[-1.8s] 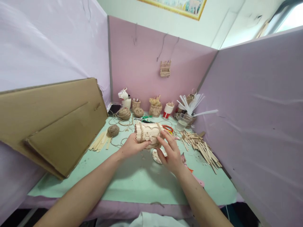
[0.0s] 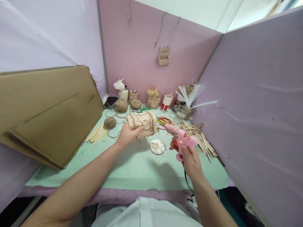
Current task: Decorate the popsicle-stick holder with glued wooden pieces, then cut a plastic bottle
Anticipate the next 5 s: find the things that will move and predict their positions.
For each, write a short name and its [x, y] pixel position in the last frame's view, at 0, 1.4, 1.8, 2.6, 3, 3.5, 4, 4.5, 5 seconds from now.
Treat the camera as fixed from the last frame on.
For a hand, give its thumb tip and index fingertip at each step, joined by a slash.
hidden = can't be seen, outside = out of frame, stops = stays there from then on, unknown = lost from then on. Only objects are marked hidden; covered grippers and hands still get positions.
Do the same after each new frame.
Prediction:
pink hot glue gun: [183, 138] [174, 140] [174, 140] [177, 139] [180, 148] [187, 151] stops
right hand: [183, 144]/[173, 143] [173, 146]/[165, 147] [174, 145]/[165, 147] [176, 146]/[173, 146] [181, 150]/[184, 149] [154, 134]/[152, 125] stops

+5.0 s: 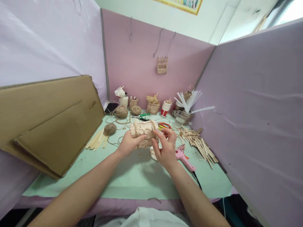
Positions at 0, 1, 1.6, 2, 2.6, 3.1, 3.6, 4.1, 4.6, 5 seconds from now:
decorated popsicle-stick holder: [144, 133] [143, 134] [143, 135] [142, 134] [143, 132] [152, 151] [158, 130] [157, 120] [145, 125] [148, 129]
left hand: [148, 135]/[148, 128] [147, 132]/[147, 127] [147, 132]/[147, 127] [145, 130]/[144, 126] [146, 135]/[145, 128] [146, 164]/[147, 162] [142, 125]/[139, 106] [144, 124]/[152, 124] [144, 129]/[146, 125] [150, 137]/[143, 125]
right hand: [154, 139]/[153, 131] [155, 142]/[154, 137] [149, 142]/[150, 130] [151, 146]/[152, 137] [164, 138]/[164, 147] [167, 140]/[150, 148] [170, 135]/[157, 129] [168, 122]/[155, 122] [155, 126]/[152, 127] [151, 131]/[155, 114]

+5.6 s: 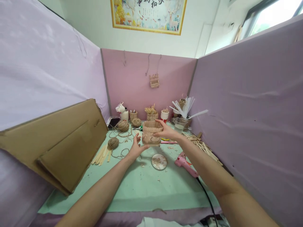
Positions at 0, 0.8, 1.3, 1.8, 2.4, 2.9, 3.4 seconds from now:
decorated popsicle-stick holder: [152, 132] [166, 116] [167, 112] [152, 106] [142, 113] [143, 115] [144, 117]
woven basket filled with sticks: [152, 115] [152, 115] hidden hidden [159, 117] stops
left hand: [149, 144]/[139, 133] [149, 125]/[145, 120] unknown
right hand: [153, 135]/[154, 120] [166, 118]/[169, 107] [168, 114]/[171, 104] [152, 106]/[156, 96] [142, 116]/[144, 107] [143, 117]/[146, 109] [144, 120]/[148, 114]

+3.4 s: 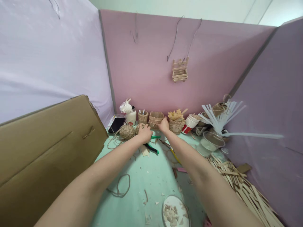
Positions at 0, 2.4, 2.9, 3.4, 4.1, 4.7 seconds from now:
pink hot glue gun: [215, 222] [215, 222] [215, 222] [217, 222] [227, 226] outside
white dish of wood pieces: [175, 213] [175, 213] [175, 213] [177, 215] [167, 182] [172, 181]
left hand: [150, 136]/[152, 136] [152, 178]/[155, 178] [152, 180]/[154, 175] outside/[182, 197] [170, 198]/[166, 166] [166, 205]/[166, 203]

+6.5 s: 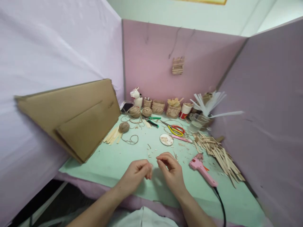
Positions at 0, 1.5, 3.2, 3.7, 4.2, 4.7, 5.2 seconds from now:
clear plastic bottle: hidden hidden hidden outside [114, 178] [166, 129] [167, 128]
left hand: [153, 165]/[150, 178] outside unknown
right hand: [159, 160]/[156, 161] [155, 176]/[152, 176] [146, 185]/[144, 186] [146, 185]/[144, 188] [147, 182]/[144, 186] [171, 135]/[172, 131] [164, 133]/[169, 125]

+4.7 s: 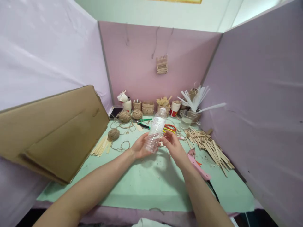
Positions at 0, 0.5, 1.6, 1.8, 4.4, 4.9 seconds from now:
clear plastic bottle: [156, 131] [157, 130] [132, 118] [134, 118] [136, 119] [137, 119]
left hand: [151, 132]/[159, 135] [155, 144]/[157, 137] [140, 124]/[138, 124] [141, 124]/[139, 125] [143, 126]/[141, 126] [143, 127]/[141, 127]
right hand: [161, 137]/[163, 133] [154, 136]/[158, 127] [196, 169]/[199, 165] [197, 163]/[200, 161] unknown

